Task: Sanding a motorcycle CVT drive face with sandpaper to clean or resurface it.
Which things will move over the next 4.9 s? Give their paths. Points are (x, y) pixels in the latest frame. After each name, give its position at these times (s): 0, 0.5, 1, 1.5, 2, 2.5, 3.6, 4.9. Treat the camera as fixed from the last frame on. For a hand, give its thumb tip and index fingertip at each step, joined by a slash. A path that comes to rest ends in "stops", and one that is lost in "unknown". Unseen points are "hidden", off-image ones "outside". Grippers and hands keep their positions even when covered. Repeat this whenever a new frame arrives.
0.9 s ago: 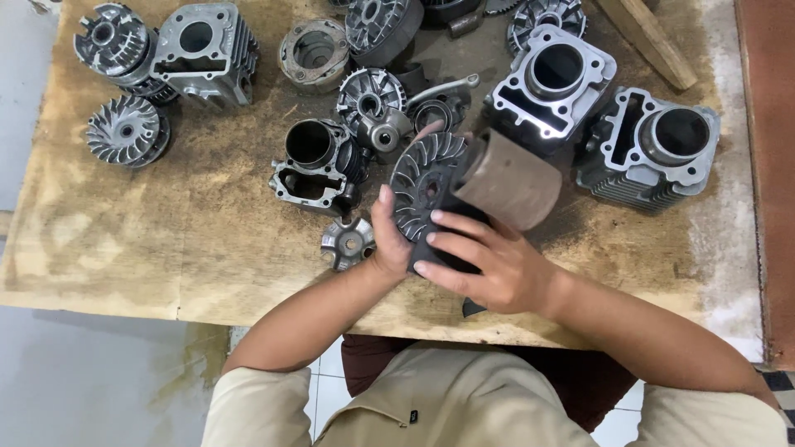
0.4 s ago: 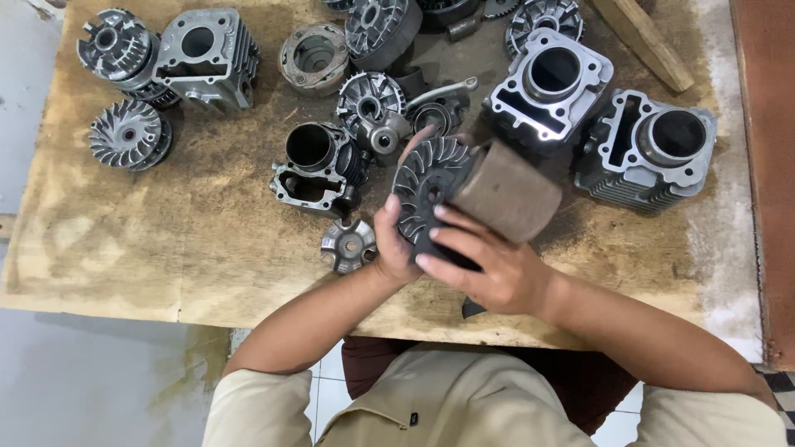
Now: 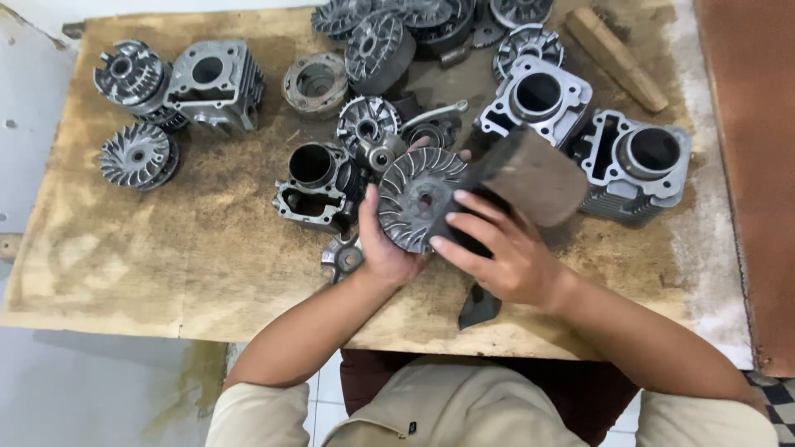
finned metal CVT drive face: (425, 199) (426, 221) (429, 242) (438, 243) stops
curled brown-backed sandpaper sheet: (518, 186) (566, 186) (540, 199) (538, 198) (553, 189) (535, 192) (532, 200) (563, 172)
left hand: (364, 186)/(410, 156) (374, 187)/(424, 168) (386, 221)/(429, 203) (404, 236)/(434, 210) (389, 221)/(432, 207) (399, 220)/(438, 206) (390, 218)/(433, 208) (391, 208)/(442, 204)
right hand: (462, 259)/(434, 242) (507, 243)/(473, 223) (489, 243)/(462, 235) (485, 243)/(459, 232) (502, 229)/(471, 221) (490, 245)/(462, 229) (492, 245)/(459, 236) (506, 222)/(479, 211)

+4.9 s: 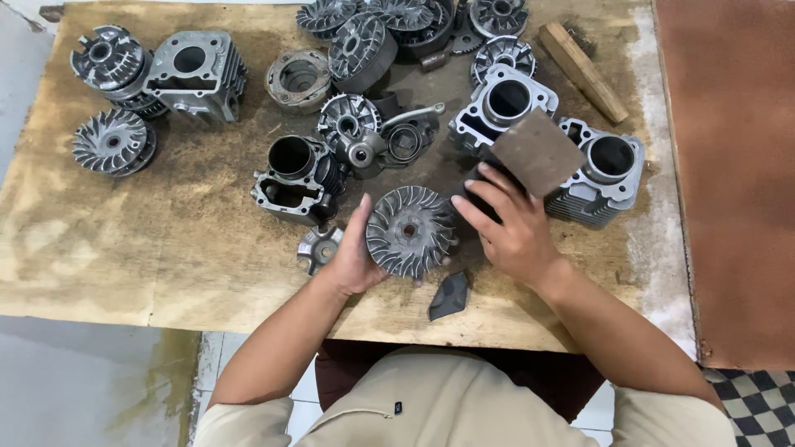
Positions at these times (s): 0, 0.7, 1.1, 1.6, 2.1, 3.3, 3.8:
finned metal CVT drive face: (410, 231) (411, 233) (410, 234) (415, 238) (413, 234) (382, 213) (397, 221)
curled brown-backed sandpaper sheet: (528, 161) (502, 185) (518, 172) (493, 192) (511, 167) (541, 138) (479, 192)
left hand: (367, 192)/(416, 192) (371, 200)/(414, 196) (368, 201)/(410, 194) (370, 201)/(418, 199) (370, 202)/(419, 200) (336, 178)/(380, 167) (390, 207)/(396, 206)
right hand: (476, 208)/(450, 196) (452, 239)/(433, 219) (470, 220)/(444, 207) (452, 242)/(426, 231) (471, 217)/(441, 205) (503, 193)/(465, 185) (478, 253)/(461, 245)

